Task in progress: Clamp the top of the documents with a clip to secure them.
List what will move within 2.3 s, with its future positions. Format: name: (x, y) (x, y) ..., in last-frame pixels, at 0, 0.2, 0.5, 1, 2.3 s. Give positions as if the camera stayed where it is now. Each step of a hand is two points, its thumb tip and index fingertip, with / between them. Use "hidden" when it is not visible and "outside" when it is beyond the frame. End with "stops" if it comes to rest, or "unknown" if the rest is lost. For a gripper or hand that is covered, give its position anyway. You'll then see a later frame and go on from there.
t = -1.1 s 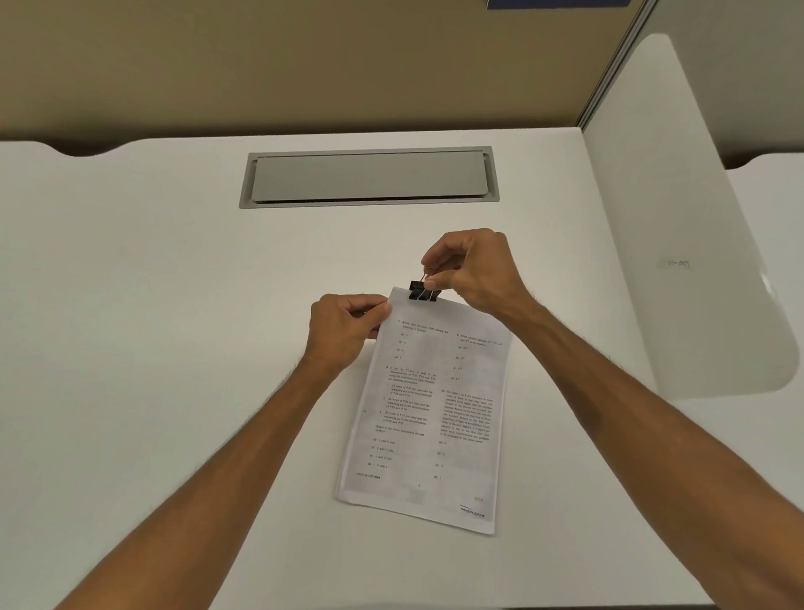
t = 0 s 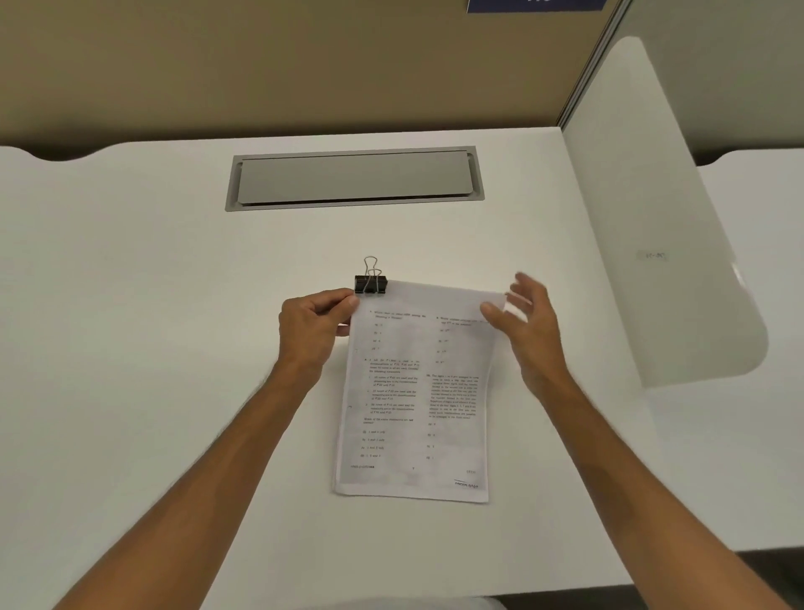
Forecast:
stack of printed documents: (418, 389) (416, 381) (421, 369) (496, 329) (540, 289)
black binder clip: (371, 283) (357, 277) (354, 264) (432, 224) (493, 211)
left hand: (353, 301)/(352, 289) (344, 297)/(342, 285) (342, 284)/(343, 281) (421, 317)/(421, 311) (488, 280)/(484, 280)
right hand: (482, 307)/(512, 278) (474, 375)/(473, 362) (483, 389)/(477, 377) (559, 347)/(558, 338) (608, 299)/(603, 295)

